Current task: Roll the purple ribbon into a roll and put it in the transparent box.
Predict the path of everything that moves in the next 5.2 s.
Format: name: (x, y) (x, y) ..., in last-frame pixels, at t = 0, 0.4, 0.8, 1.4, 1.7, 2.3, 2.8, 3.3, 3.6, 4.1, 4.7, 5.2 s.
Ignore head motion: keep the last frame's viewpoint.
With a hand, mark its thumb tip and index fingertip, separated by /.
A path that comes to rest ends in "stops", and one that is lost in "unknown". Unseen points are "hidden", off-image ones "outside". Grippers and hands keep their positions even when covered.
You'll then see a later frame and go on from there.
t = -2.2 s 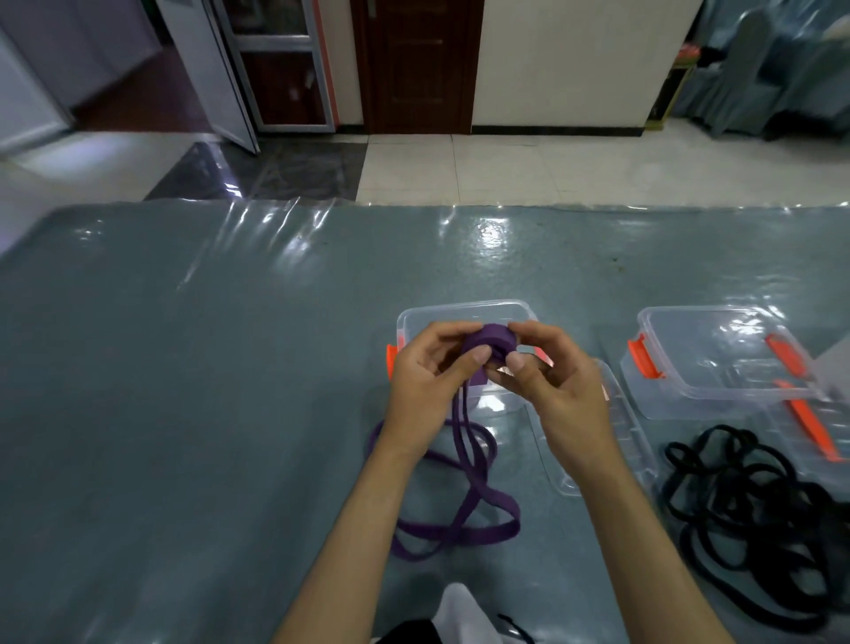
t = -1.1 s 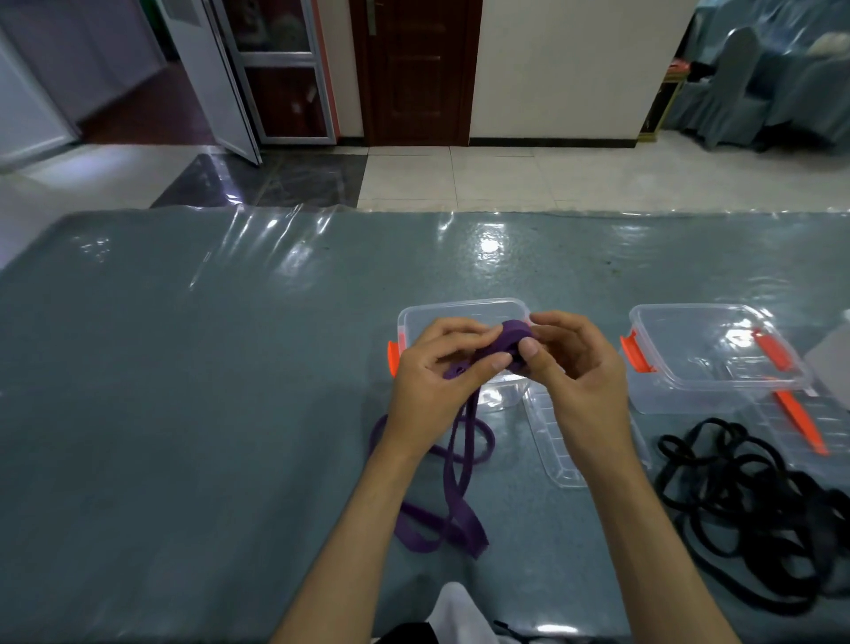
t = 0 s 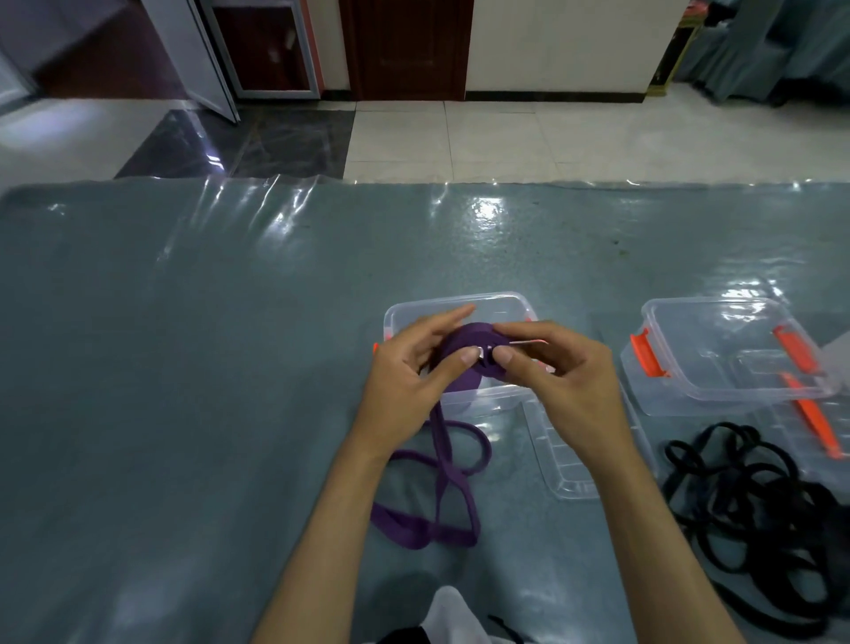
purple ribbon: (471, 347) (478, 352) (498, 369) (507, 416) (491, 423) (506, 389) (477, 352) (457, 344) (465, 355) (467, 364) (480, 394) (483, 391)
left hand: (469, 350)/(466, 308) (482, 348)/(476, 319) (488, 377)/(482, 335) (484, 407)/(474, 386) (480, 400)/(477, 371) (490, 390)/(492, 354) (462, 361)/(451, 333) (438, 340)/(435, 322) (452, 356)/(446, 328) (452, 370)/(439, 343) (470, 391)/(460, 356) (468, 388)/(452, 356)
right hand: (499, 349)/(497, 322) (493, 355)/(512, 347) (516, 372)/(529, 366) (514, 415)/(530, 386) (506, 424)/(531, 417) (515, 387)/(526, 351) (486, 354)/(493, 327) (470, 347)/(488, 337) (469, 352)/(483, 314) (477, 367)/(489, 310) (485, 389)/(515, 379) (495, 383)/(521, 365)

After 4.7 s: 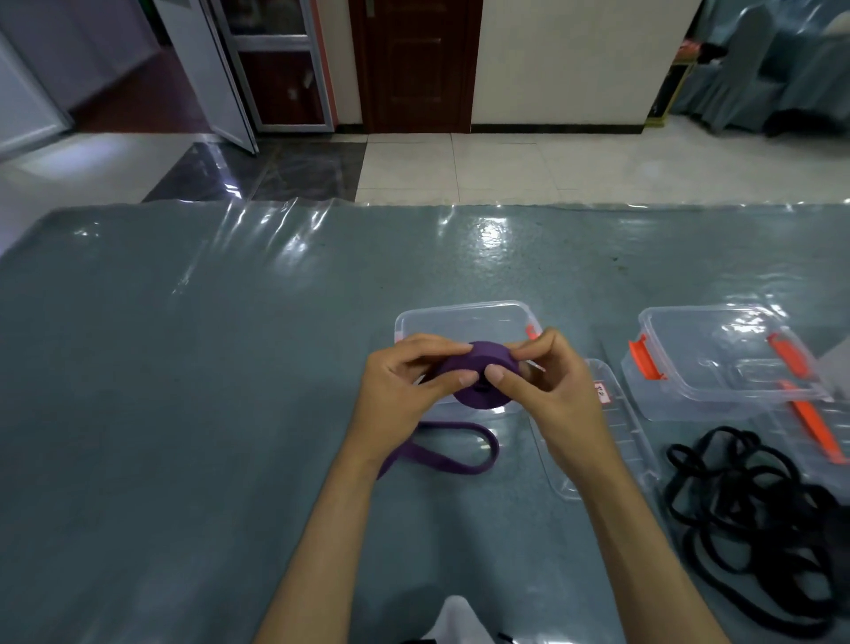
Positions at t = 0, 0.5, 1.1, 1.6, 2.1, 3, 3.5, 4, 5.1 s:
purple ribbon: (483, 373) (485, 370) (472, 349) (477, 273) (469, 318) (469, 337) (479, 329) (478, 346) (508, 328)
left hand: (474, 370)/(465, 339) (473, 368)/(458, 340) (454, 360)/(448, 328) (448, 274)/(444, 241) (455, 315)/(446, 260) (442, 315)/(434, 288) (447, 335)/(438, 293) (454, 332)/(443, 300) (478, 332)/(468, 285)
right hand: (488, 368)/(514, 361) (496, 361)/(519, 349) (482, 349)/(490, 315) (503, 264)/(519, 228) (488, 328)/(503, 283) (499, 316)/(508, 292) (519, 321)/(526, 269) (494, 345)/(508, 303) (538, 317)/(549, 289)

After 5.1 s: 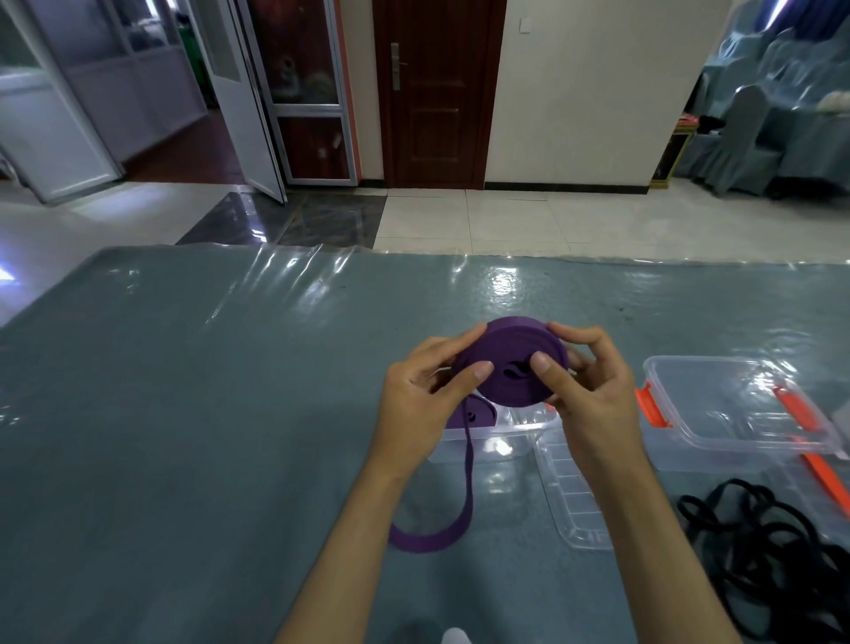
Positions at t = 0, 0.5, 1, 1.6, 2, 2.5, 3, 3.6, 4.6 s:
purple ribbon: (513, 361) (510, 391) (503, 387) (510, 388) (509, 392) (494, 399) (486, 408) (495, 430) (486, 454)
left hand: (486, 364)/(478, 323) (483, 370)/(475, 342) (474, 378)/(462, 341) (481, 379)/(472, 351) (480, 382)/(470, 356) (467, 383)/(464, 358) (451, 381)/(455, 360) (457, 407)/(441, 401) (441, 456)/(439, 432)
right hand: (538, 351)/(549, 329) (517, 387)/(549, 367) (510, 384)/(543, 353) (513, 385)/(532, 340) (511, 370)/(534, 332) (515, 387)/(518, 347) (495, 401)/(505, 357) (502, 420)/(518, 372) (499, 438)/(515, 405)

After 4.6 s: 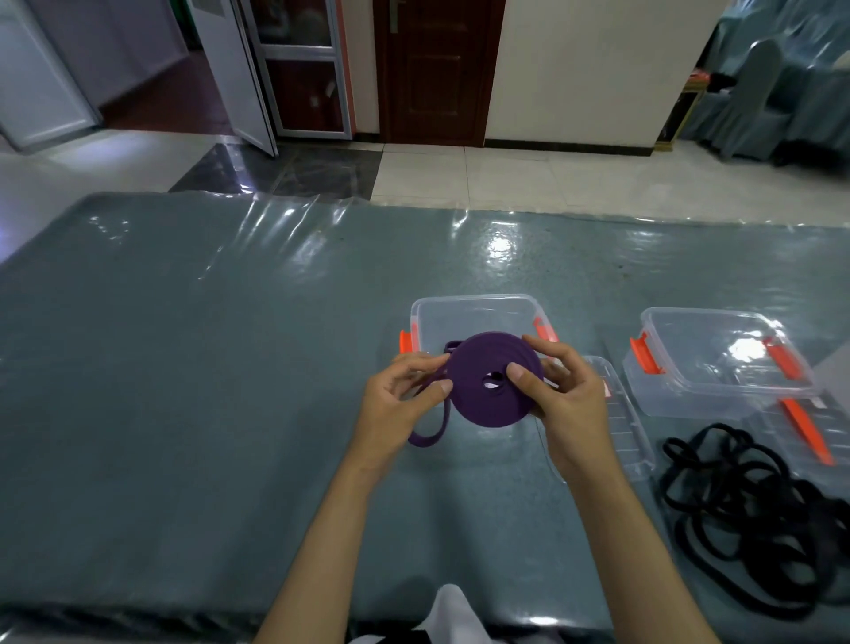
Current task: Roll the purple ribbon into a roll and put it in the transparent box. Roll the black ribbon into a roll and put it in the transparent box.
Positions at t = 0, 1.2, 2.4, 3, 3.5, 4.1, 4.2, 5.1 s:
purple ribbon: (494, 380) (485, 366) (474, 367) (472, 358) stops
black ribbon: (757, 515) (757, 515) (757, 515) (757, 515) (757, 515) (757, 515) (757, 515) (716, 516)
left hand: (450, 384)/(448, 361) (445, 372)/(438, 359) (458, 351)/(453, 339) (458, 344)/(462, 338) (499, 401)/(503, 398) (614, 459)/(614, 457) (638, 461)/(633, 460) (720, 474)/(698, 451)
right hand: (507, 365)/(523, 336) (509, 365)/(520, 339) (486, 360)/(492, 364) (492, 343)/(492, 330) (587, 435)/(580, 425) (732, 500)/(728, 497) (758, 499)/(751, 494) (830, 496)/(816, 490)

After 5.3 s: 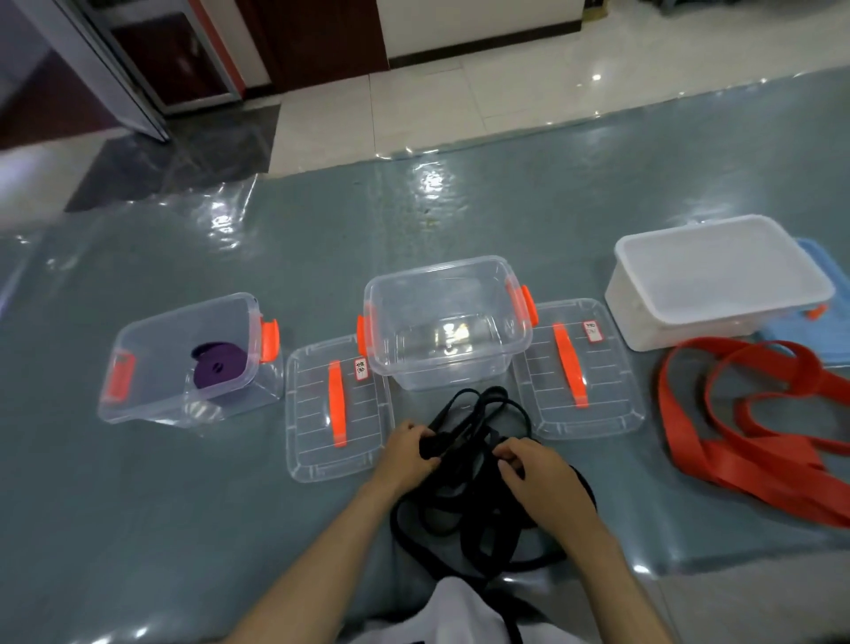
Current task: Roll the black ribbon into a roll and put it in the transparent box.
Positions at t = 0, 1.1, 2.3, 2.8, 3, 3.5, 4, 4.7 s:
black ribbon: (478, 475) (459, 461) (438, 293) (427, 281) (420, 284) (423, 320) (439, 285) (419, 230)
left hand: (438, 458)/(431, 435) (393, 417)/(386, 396) (386, 299)/(377, 273) (392, 302)/(376, 284) (388, 306)/(373, 290) (397, 345)/(393, 316) (394, 325)/(391, 304) (371, 275)/(352, 223)
right hand: (502, 463)/(497, 453) (442, 410)/(436, 377) (418, 297)/(402, 255) (402, 299)/(381, 295) (410, 302)/(379, 291) (419, 324)/(409, 313) (430, 312)/(432, 311) (403, 255)/(393, 265)

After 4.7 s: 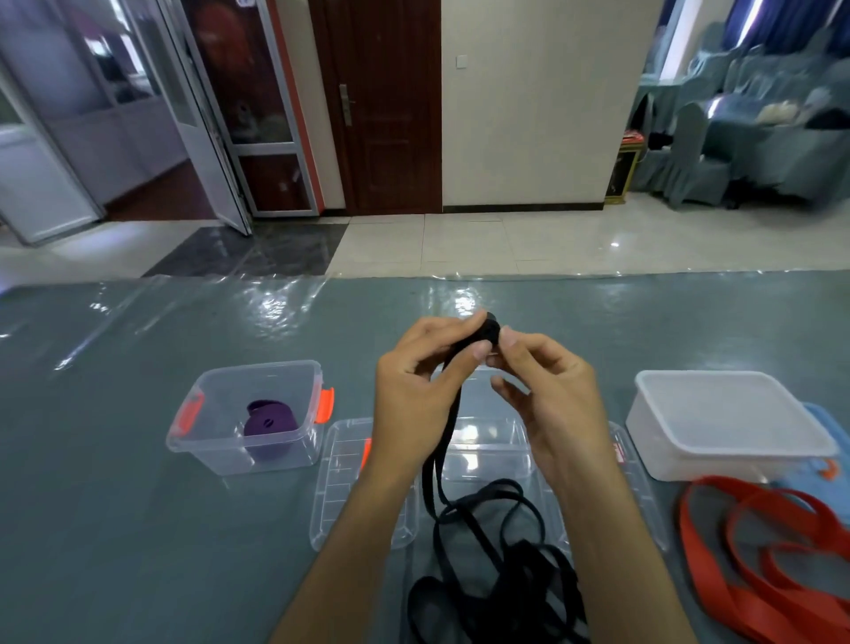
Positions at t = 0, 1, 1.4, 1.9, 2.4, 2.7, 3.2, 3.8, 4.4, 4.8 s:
black ribbon: (485, 332) (486, 335) (482, 332) (474, 333) (471, 338) (486, 337) (516, 356) (496, 359) (505, 348) (504, 337)
left hand: (480, 345)/(479, 311) (485, 338)/(471, 327) (475, 330)/(473, 309) (468, 332)/(463, 322) (468, 331)/(464, 319) (477, 349)/(474, 320) (501, 367)/(500, 341) (488, 357)/(483, 334) (487, 357)/(489, 332) (485, 353)/(485, 320)
right hand: (506, 335)/(495, 341) (501, 349)/(508, 336) (494, 345)/(498, 348) (487, 339)/(486, 321) (482, 346)/(485, 329) (495, 345)/(501, 329) (531, 352)/(533, 349) (507, 363)/(526, 366) (517, 345)/(522, 331) (518, 332)/(526, 311)

